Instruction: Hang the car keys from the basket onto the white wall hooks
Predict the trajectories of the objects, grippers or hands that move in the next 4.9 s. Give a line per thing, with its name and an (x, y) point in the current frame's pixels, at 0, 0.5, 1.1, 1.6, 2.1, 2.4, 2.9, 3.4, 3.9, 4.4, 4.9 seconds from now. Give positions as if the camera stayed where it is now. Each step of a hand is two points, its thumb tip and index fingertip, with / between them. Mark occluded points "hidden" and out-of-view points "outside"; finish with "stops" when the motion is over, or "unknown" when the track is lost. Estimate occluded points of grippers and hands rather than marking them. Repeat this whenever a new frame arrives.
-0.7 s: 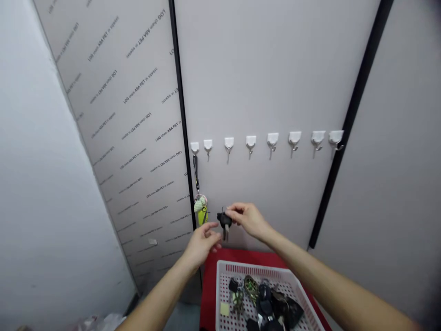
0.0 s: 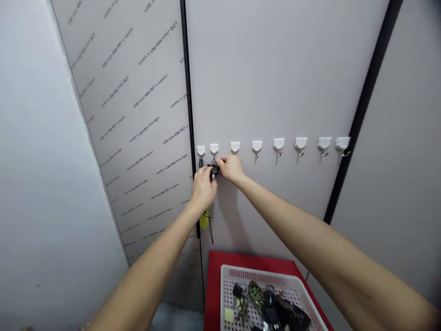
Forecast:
brass key bunch: (241, 302) (241, 302) (254, 298) (250, 262) (240, 176) (236, 178) stops
black-headed keys on large ring: hidden hidden hidden hidden hidden hidden (269, 306) (265, 296) (253, 270) (254, 210) (257, 170)
left hand: (213, 182)/(214, 170) (242, 289)/(246, 278) (249, 286)/(249, 290) (245, 245)/(245, 248) (236, 177)/(240, 166) (235, 178)/(238, 168) (259, 302)/(264, 288) (255, 293)/(259, 292) (256, 256)/(254, 263) (251, 207)/(252, 202) (255, 180)/(260, 172)
right hand: (217, 161)/(216, 166) (260, 290)/(256, 290) (258, 293)/(251, 289) (249, 248)/(250, 253) (242, 161)/(242, 164) (240, 162)/(237, 164) (274, 299)/(265, 293) (272, 290)/(273, 295) (262, 265)/(256, 261) (257, 202)/(258, 207) (262, 159)/(261, 164)

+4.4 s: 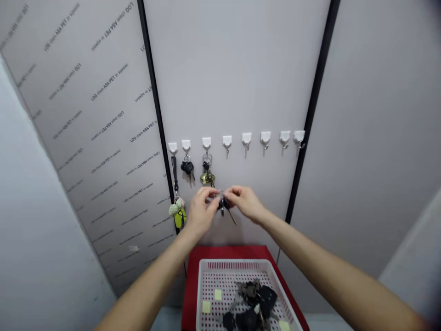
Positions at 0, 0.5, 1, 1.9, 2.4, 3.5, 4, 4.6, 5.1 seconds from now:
black-headed keys on large ring: (224, 203) (228, 164) stops
black-headed key bunch: hidden hidden hidden (234, 254) (239, 256) (248, 161) stops
black key fob with leather strap: (267, 298) (267, 298) (267, 298) (267, 298) (267, 298) (267, 298) (260, 292) (251, 284) (272, 199)
left hand: (219, 200)/(220, 196) (224, 174)/(229, 166) (240, 286)/(245, 275) (226, 253)/(232, 253) (228, 248)/(235, 247) (245, 261)/(248, 247) (234, 291)/(238, 290) (256, 264)/(261, 272) (279, 190)/(275, 176)
right hand: (225, 195)/(226, 200) (230, 153)/(230, 158) (257, 281)/(251, 278) (242, 265)/(236, 249) (243, 244)/(242, 249) (259, 215)/(252, 208) (260, 308)/(256, 296) (257, 244)/(259, 237) (273, 151)/(278, 151)

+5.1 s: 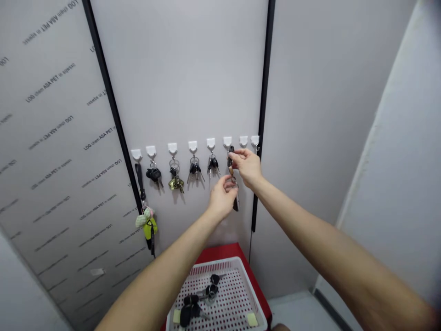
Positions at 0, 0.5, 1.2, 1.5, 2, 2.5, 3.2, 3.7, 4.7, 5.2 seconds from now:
small black key bunch: (216, 279) (216, 279) (209, 285) (222, 272) (248, 172) (244, 163) stops
black car keys on ring: (211, 291) (211, 291) (195, 307) (198, 277) (216, 251) (213, 223) (222, 215) (257, 160) (253, 164) (253, 164)
left hand: (236, 191)/(234, 178) (231, 194)/(228, 181) (191, 306)/(197, 300) (205, 276)/(207, 272) (222, 250)/(220, 244) (214, 216)/(210, 215) (216, 206)/(209, 202) (230, 213)/(225, 209) (191, 198)/(168, 167) (151, 182)/(128, 175)
right hand: (230, 155)/(234, 155) (230, 158)/(231, 158) (213, 287)/(211, 289) (220, 263)/(222, 266) (250, 163)/(251, 166) (250, 162)/(248, 159) (229, 210)/(230, 212) (263, 150)/(264, 150) (204, 198)/(216, 163) (176, 182)/(180, 172)

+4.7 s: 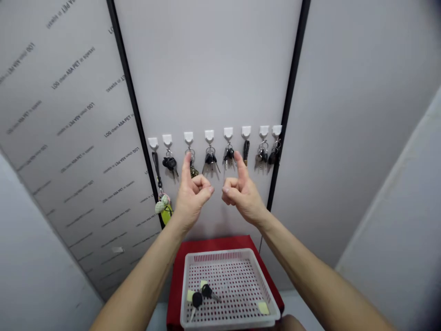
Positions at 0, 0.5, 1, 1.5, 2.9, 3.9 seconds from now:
lime green key fob with lanyard and charms: (164, 207) (164, 207) (158, 195) (175, 234) (201, 293) (201, 293)
chunky black car key bunch: (170, 164) (170, 164) (154, 138) (184, 183) (215, 271) hidden
brass key bunch: (193, 169) (193, 169) (193, 158) (195, 212) (240, 278) hidden
black-headed keys on large ring: (211, 159) (211, 159) (211, 159) (211, 159) (210, 146) hidden
black-headed key bunch: (229, 154) (229, 154) (229, 154) (229, 154) (223, 176) hidden
black key fob with leather strap: (246, 156) (246, 156) (246, 156) (246, 156) (246, 156) (251, 184)
left hand: (213, 186)/(189, 154) (169, 171)/(147, 163) (159, 144)/(161, 148) (187, 191)/(184, 193) (205, 143)/(207, 148) (232, 259)/(236, 255)
right hand: (226, 187)/(239, 151) (193, 171)/(196, 161) (193, 143)/(191, 150) (196, 194)/(196, 202) (228, 165)/(226, 170) (248, 164)/(246, 163)

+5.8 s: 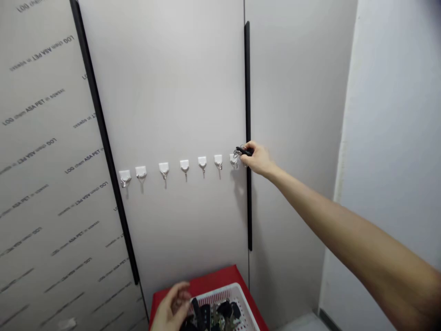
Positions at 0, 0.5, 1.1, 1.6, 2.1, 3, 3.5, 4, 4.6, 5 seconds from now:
black key fob with leather strap: (203, 315) (203, 315) (203, 315) (203, 315) (203, 315) (204, 301) (158, 264) (138, 242) (136, 236) (136, 236)
black car keys on ring: (243, 153) (228, 291) hidden hidden hidden hidden hidden hidden hidden hidden
right hand: (242, 160)/(241, 156) (229, 295)/(223, 291) (212, 281)/(223, 304) (195, 219)/(199, 249) (186, 234)/(192, 263) (196, 284)/(202, 287) (137, 219)/(143, 226) (119, 200)/(125, 208) (190, 311)/(189, 314) outside

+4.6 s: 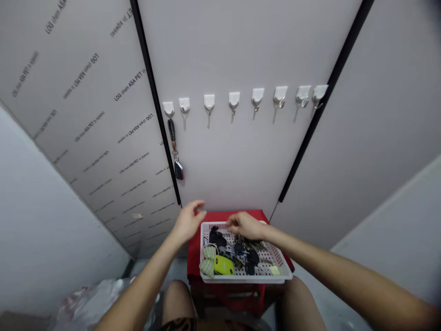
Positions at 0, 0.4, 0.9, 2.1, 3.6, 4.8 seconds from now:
lime green key fob with lanyard and charms: (217, 264) (217, 264) (224, 264) (222, 236) (194, 168) (189, 176)
left hand: (203, 211)/(204, 202) (219, 258)/(221, 245) (218, 258)/(220, 250) (225, 219)/(223, 221) (184, 126)/(188, 131) (215, 235)/(221, 225)
right hand: (228, 228)/(226, 229) (236, 255)/(231, 247) (242, 238)/(239, 239) (241, 217)/(237, 221) (178, 98)/(177, 101) (227, 234)/(222, 232)

